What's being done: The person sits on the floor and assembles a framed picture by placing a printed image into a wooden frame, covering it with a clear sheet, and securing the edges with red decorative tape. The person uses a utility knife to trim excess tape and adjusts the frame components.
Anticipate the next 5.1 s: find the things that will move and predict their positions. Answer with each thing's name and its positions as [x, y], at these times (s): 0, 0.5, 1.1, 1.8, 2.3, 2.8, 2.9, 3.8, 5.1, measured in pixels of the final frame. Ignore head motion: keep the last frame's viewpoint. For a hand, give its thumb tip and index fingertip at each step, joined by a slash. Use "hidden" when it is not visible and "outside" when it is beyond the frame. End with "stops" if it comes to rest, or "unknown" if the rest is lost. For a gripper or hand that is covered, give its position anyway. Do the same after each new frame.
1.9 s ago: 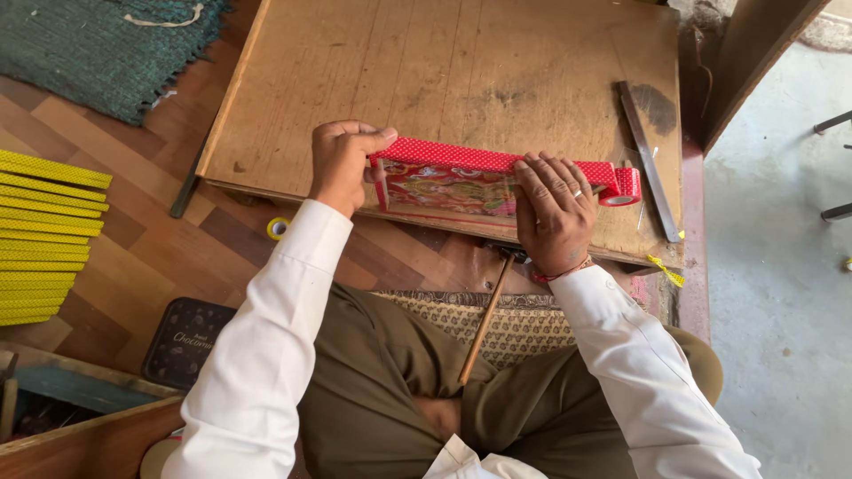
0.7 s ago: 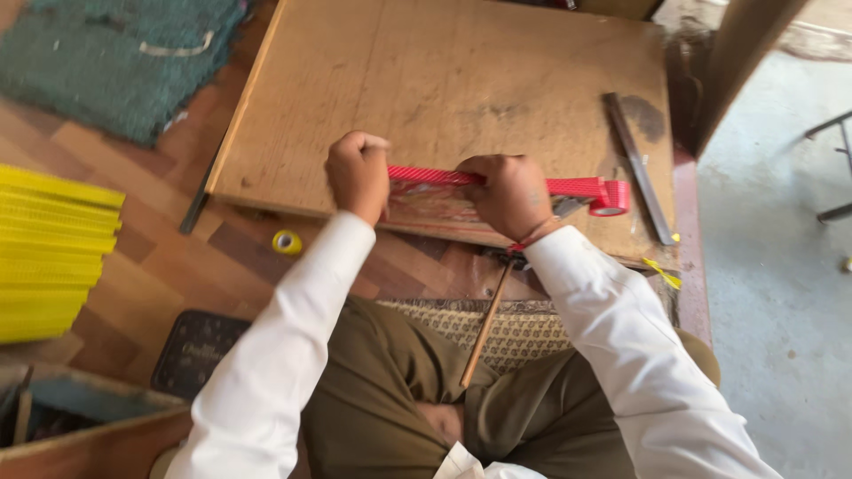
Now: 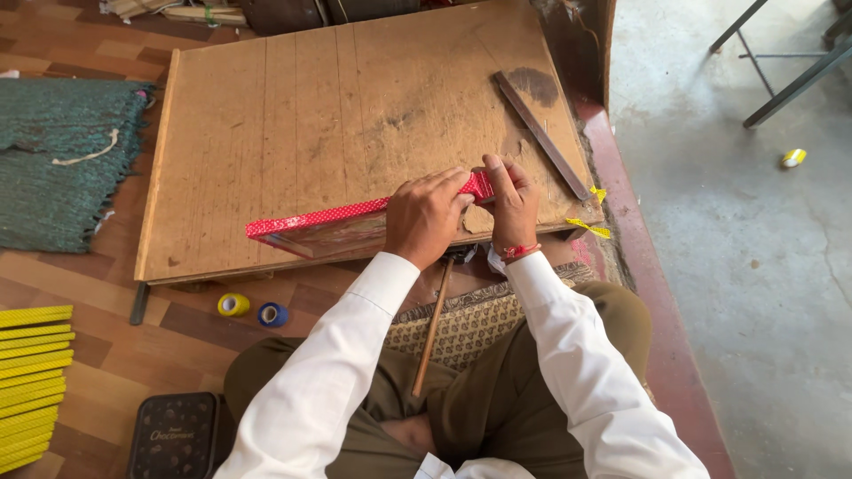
red-edged framed goddess picture: [357, 229] [362, 226] [372, 218] [391, 229] [380, 214] [384, 209] [390, 204] [397, 201] [397, 208]
red dotted tape roll: [487, 184] [497, 183] [497, 171] [491, 280] [452, 285] [437, 289] [405, 297] [328, 292] [333, 292]
left hand: [470, 197]/[465, 175] [470, 188]/[470, 182] [296, 219]/[284, 205] [368, 273]/[344, 259] [449, 303]/[443, 292] [437, 309]/[433, 301] [420, 310]/[410, 305] [352, 293]/[342, 277] [351, 278]/[347, 277]
right hand: [495, 161]/[484, 162] [479, 177]/[489, 159] [471, 165]/[475, 134] [478, 242]/[478, 240] [452, 248]/[451, 257] [449, 252]/[448, 255] [456, 248]/[455, 250] [466, 275]/[467, 255] [466, 261]/[469, 259]

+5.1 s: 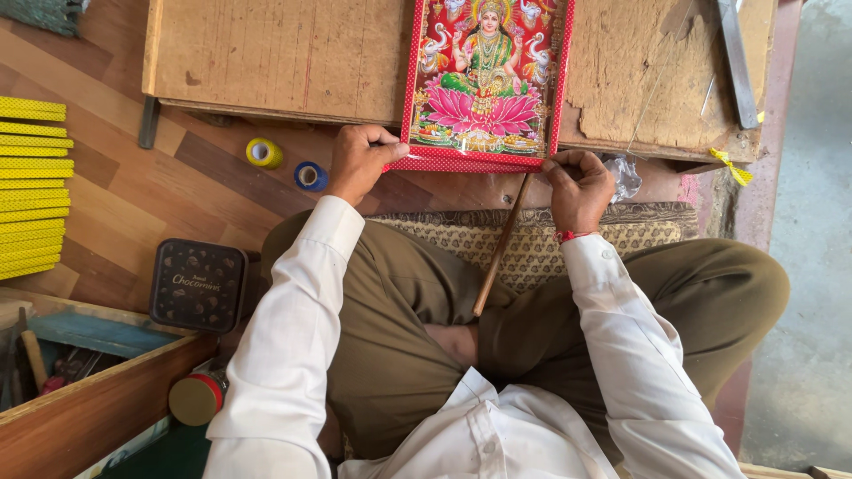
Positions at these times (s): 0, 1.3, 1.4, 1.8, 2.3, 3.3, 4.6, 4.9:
red dotted tape roll: [381, 160] [409, 178] [412, 178] [415, 181] [409, 173] [417, 171] [327, 88] [327, 88]
thin glass cutting strip: [640, 113] [640, 113] [640, 113] hidden hidden [424, 168] [635, 87] [635, 87]
left hand: [406, 149]/[401, 146] [424, 162]/[424, 164] [426, 163]/[426, 165] [427, 160]/[430, 161] [429, 152]/[431, 148] [435, 149]/[439, 152] [433, 129]/[420, 139] [438, 120]/[436, 128]
right hand: [548, 161]/[552, 161] [572, 134]/[604, 136] [541, 135]/[592, 145] [450, 161]/[452, 166] [647, 93]/[689, 105] [446, 205]/[462, 145] [542, 159]/[568, 149] [522, 170]/[507, 158]

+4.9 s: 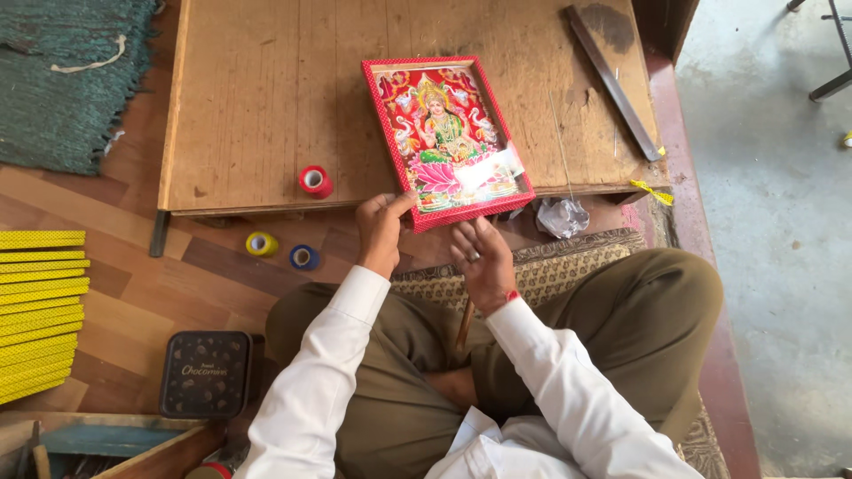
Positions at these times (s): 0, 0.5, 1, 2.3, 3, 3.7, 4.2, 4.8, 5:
red-edged framed goddess picture: [447, 140] [491, 141] [530, 102] [442, 154] [438, 130] [421, 138] [416, 144] [454, 137] [455, 136]
left hand: [410, 192]/[410, 200] [474, 199]/[477, 204] [439, 149]/[425, 131] [357, 119]/[357, 124] [351, 74]/[352, 91] [354, 81]/[353, 100] [354, 86]/[351, 85] [429, 117]/[433, 99] [432, 114]/[432, 93]
right hand: [487, 221]/[474, 215] [485, 192]/[482, 194] [648, 168]/[624, 130] [553, 81]/[554, 98] [550, 41]/[555, 65] [484, 106]/[497, 63] [458, 109]/[452, 85] [521, 118]/[532, 86] [516, 104]/[532, 68]

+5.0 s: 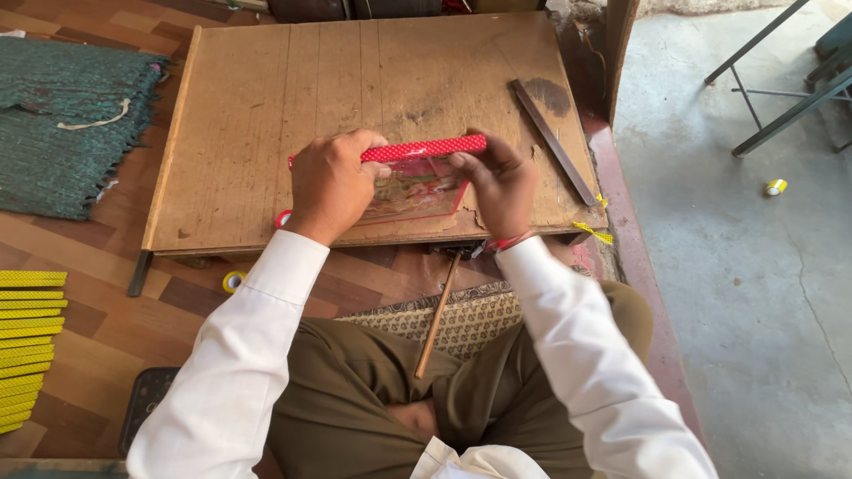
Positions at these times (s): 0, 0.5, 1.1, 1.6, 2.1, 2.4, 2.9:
red-edged framed goddess picture: [406, 182] [402, 182] [392, 169] [375, 162] [384, 159] [405, 163] [397, 195]
left hand: [385, 164]/[384, 147] [380, 170]/[374, 156] [331, 149]/[307, 134] [444, 117]/[451, 98] [318, 118]/[308, 103] [339, 172]/[311, 170] [337, 244]/[318, 234]
right hand: [455, 156]/[469, 128] [469, 121]/[479, 101] [478, 100]/[471, 104] [482, 86]/[473, 94] [461, 85]/[451, 93] [470, 110]/[468, 116] [526, 185]/[508, 184]

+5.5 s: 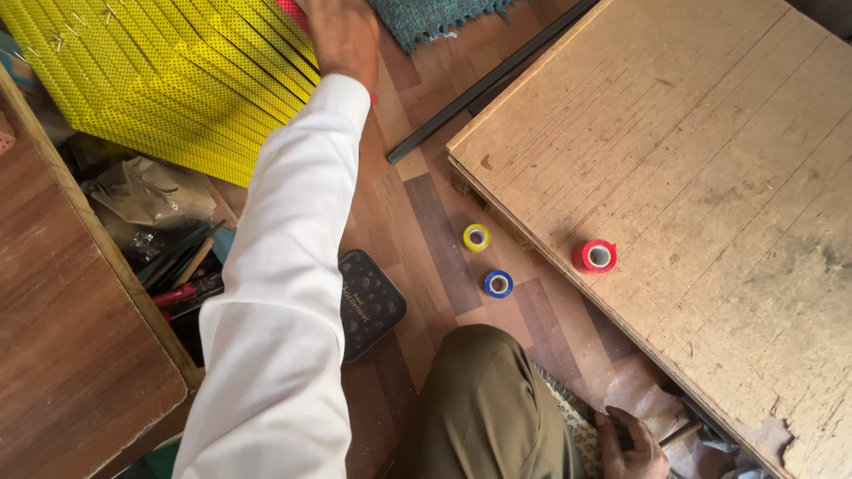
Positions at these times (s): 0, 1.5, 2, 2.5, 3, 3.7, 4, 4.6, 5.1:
wooden frame with two-deity picture: hidden hidden hidden hidden outside outside [800, 407] [818, 474] outside
right hand: [600, 419]/[613, 410] [628, 460]/[660, 450] outside outside outside/[664, 472] [819, 457]/outside [785, 457]/[828, 444] [702, 418]/[731, 404] [662, 373]/[660, 364]

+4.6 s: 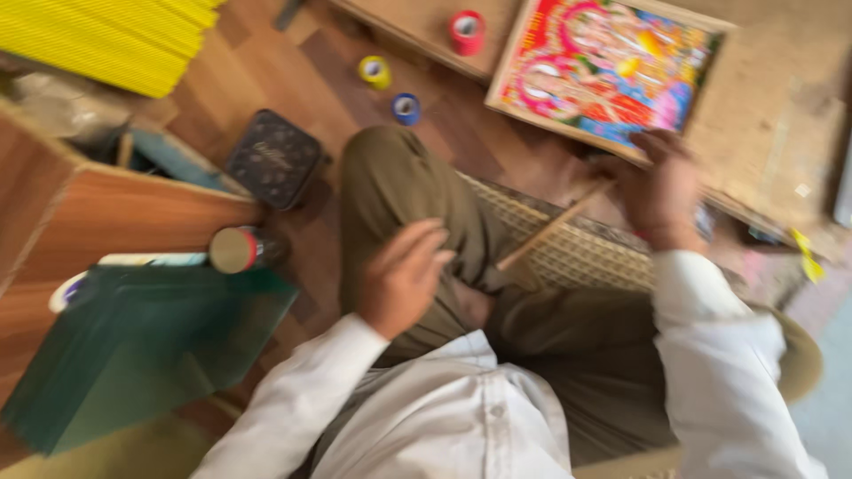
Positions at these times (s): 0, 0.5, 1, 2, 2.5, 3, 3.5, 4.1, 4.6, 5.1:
wooden frame with two-deity picture: [610, 73] [610, 99] [514, 119] [514, 119] [514, 119] [514, 119] [618, 54] stops
clear glass sheet: hidden hidden hidden [133, 329] [237, 76] [549, 13] [606, 74] stops
left hand: [446, 252]/[441, 233] [254, 272]/[245, 255] [133, 324]/[95, 295] [79, 272]/[66, 250] outside outside [509, 133]/[507, 74] [497, 127]/[505, 84] [498, 123]/[502, 95] [498, 120]/[501, 92]
right hand: [613, 165]/[636, 141] [575, 142]/[571, 133] [534, 153]/[542, 154] [507, 173]/[509, 163] [500, 171]/[481, 147] [671, 139]/[670, 114] [698, 147]/[698, 132] [639, 184]/[671, 155] [647, 180]/[668, 155] [639, 177]/[674, 153]

